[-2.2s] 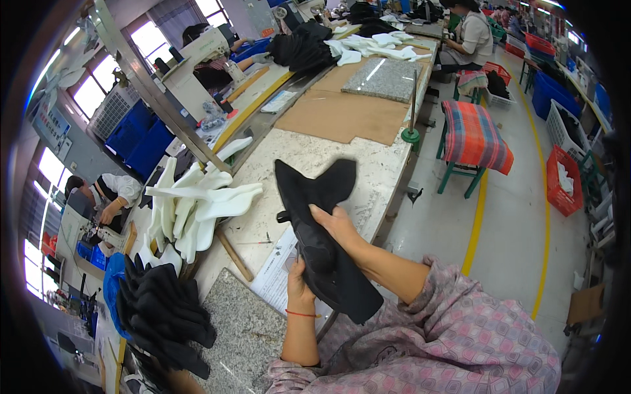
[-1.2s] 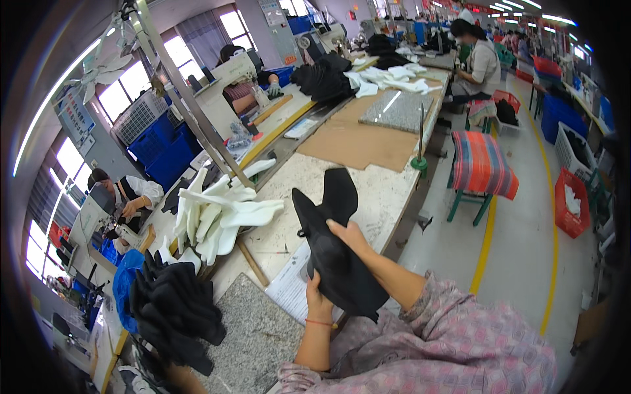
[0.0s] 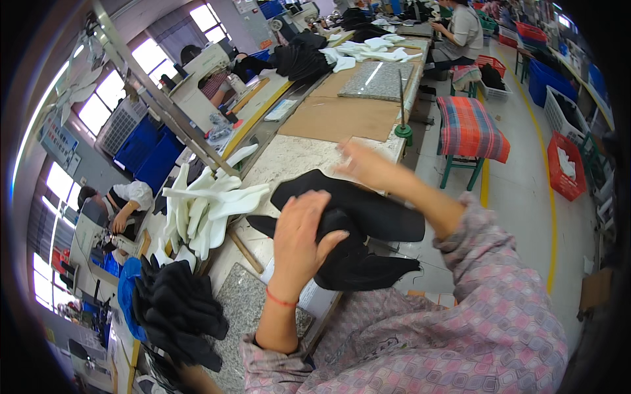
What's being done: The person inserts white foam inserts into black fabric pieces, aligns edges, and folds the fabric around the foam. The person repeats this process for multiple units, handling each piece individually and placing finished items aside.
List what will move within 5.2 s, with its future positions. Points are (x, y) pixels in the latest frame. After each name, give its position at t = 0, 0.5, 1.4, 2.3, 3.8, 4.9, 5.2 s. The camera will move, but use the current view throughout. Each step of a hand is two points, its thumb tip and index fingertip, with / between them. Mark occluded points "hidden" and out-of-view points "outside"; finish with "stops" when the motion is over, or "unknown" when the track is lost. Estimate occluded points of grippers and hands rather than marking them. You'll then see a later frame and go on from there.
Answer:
black fabric shoe upper with foam padding: (345, 229) (332, 232) (331, 239) (331, 246) (327, 246) (339, 244) (338, 240)
left hand: (336, 239)/(319, 213) (342, 229)/(322, 212) (334, 236)/(316, 223) (322, 231)/(304, 219) (339, 233)/(313, 217) (336, 229)/(320, 213) (342, 230)/(321, 215)
right hand: (330, 169)/(342, 161) (351, 206)/(350, 199) (345, 210)/(342, 202) (333, 216)/(330, 207) (334, 242)/(339, 229) (312, 194)/(326, 202) (321, 192)/(335, 200)

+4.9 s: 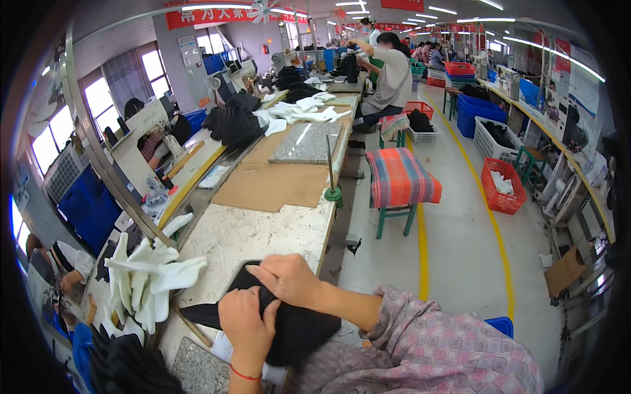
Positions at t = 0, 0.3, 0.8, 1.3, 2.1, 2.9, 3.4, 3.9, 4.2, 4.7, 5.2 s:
black fabric shoe upper with foam padding: (281, 317) (280, 314) (283, 327) (290, 320) (299, 311) (295, 312) (292, 321) (292, 318) (289, 320) (274, 325) (278, 332)
left hand: (276, 303)/(258, 290) (282, 304)/(259, 291) (280, 309)/(256, 297) (289, 294)/(266, 280) (299, 305)/(276, 287) (276, 316)/(260, 294) (274, 316)/(251, 300) (276, 309)/(258, 297) (270, 306)/(254, 292) (227, 327)/(210, 303) (242, 332)/(232, 316)
right hand: (248, 273)/(262, 278) (257, 269)/(271, 275) (251, 274)/(270, 281) (264, 259)/(273, 263) (271, 280)/(270, 285) (258, 233)/(256, 232) (250, 289)/(269, 287) (278, 306)/(267, 288) (277, 309)/(257, 286) (286, 300)/(263, 289) (284, 305)/(264, 293)

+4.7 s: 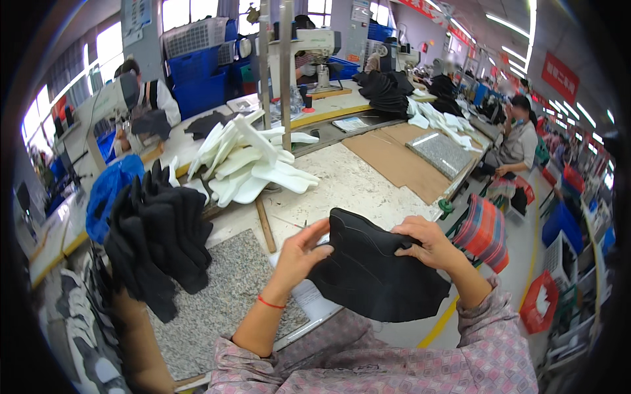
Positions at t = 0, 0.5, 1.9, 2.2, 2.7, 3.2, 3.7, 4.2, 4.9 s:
black fabric shoe upper with foam padding: (375, 268) (373, 275) outside (332, 389) (353, 373) (353, 369) (187, 280) (242, 321) (236, 249)
left hand: (332, 245)/(327, 216) (339, 257)/(337, 239) (295, 389)/(291, 361) (300, 382)/(301, 350) (320, 372)/(322, 354) (302, 377)/(302, 357) (193, 285)/(189, 263) (246, 357)/(244, 342) (234, 296)/(219, 280)
right hand: (397, 254)/(393, 233) (396, 257)/(392, 236) (318, 386)/(305, 362) (329, 377)/(323, 362) (369, 364)/(369, 345) (338, 352)/(334, 337) (331, 300)/(327, 246) (299, 348)/(279, 321) (295, 311)/(286, 294)

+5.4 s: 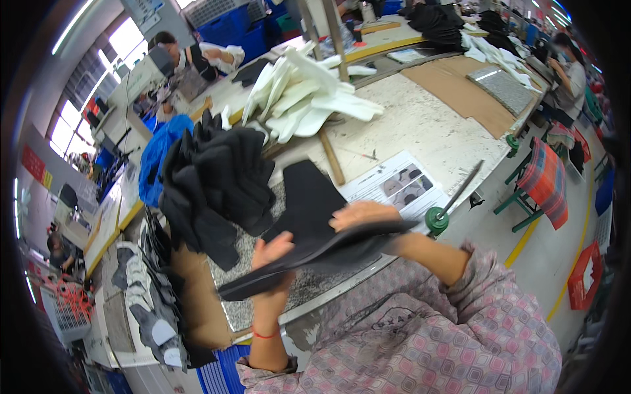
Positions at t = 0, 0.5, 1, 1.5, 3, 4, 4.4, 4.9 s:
black fabric shoe upper with foam padding: (315, 236) (331, 287) (324, 276) (324, 272) (334, 286) (330, 277) stops
left hand: (294, 265)/(285, 245) (301, 264)/(291, 248) (301, 277)/(298, 262) (306, 279)/(304, 267) (314, 265)/(309, 254) (316, 260)/(315, 253) (319, 264)/(318, 250) (319, 267)/(320, 256)
right hand: (353, 228)/(338, 226) (371, 271)/(353, 276) (332, 247)/(329, 232) (326, 249)/(332, 244) (339, 236)/(342, 234) (332, 233)/(332, 226) (330, 214)/(335, 210) (338, 220)/(344, 216)

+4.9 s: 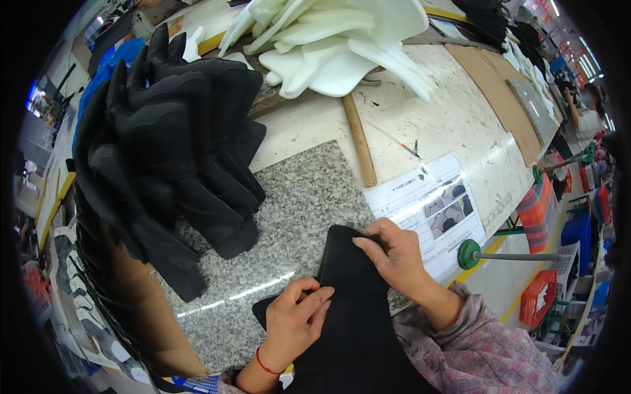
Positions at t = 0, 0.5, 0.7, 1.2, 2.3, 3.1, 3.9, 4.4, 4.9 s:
black fabric shoe upper with foam padding: (350, 330) (346, 336) (347, 338) (335, 336) (353, 340) (354, 334) (367, 350) (365, 340) (362, 342)
left hand: (324, 303)/(329, 292) (315, 283)/(321, 275) (316, 279)/(319, 268) (317, 275)/(325, 269) (358, 312)/(349, 269) (357, 312)/(362, 277) (330, 306)/(315, 258) (322, 305)/(297, 255) (342, 313)/(348, 302)
right hand: (357, 241)/(367, 236) (351, 235)/(364, 227) (348, 229)/(361, 222) (370, 233)/(369, 229) (362, 256)/(375, 255) (373, 257)/(386, 255) (335, 308)/(337, 269) (348, 232)/(380, 183) (315, 238)/(322, 195)

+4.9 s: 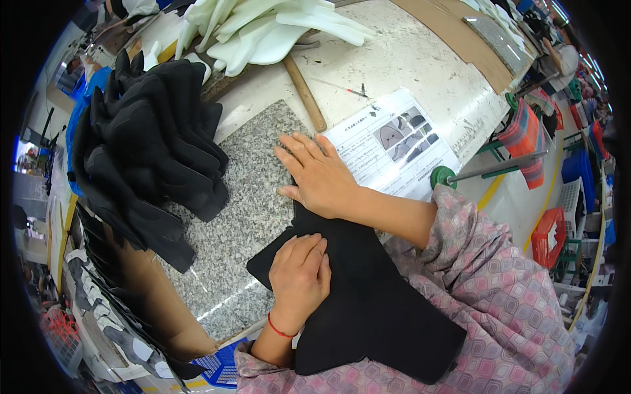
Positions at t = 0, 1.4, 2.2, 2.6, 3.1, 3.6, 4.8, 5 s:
black fabric shoe upper with foam padding: (347, 286) (324, 290) (309, 271) (226, 188) (234, 192) (232, 192) (227, 188) (224, 191)
left hand: (321, 257)/(323, 245) (302, 311)/(300, 317) (306, 319)/(311, 314) (289, 262)/(289, 254) (292, 265)/(292, 259) (301, 268)/(297, 254) (305, 247)/(284, 223) (291, 255)/(249, 231)
right hand: (284, 191)/(281, 150) (425, 322)/(392, 298) (364, 296)/(361, 291) (321, 244)/(317, 239) (315, 208)/(314, 179) (304, 195)/(295, 181) (306, 210)/(299, 187) (277, 216)/(280, 160)

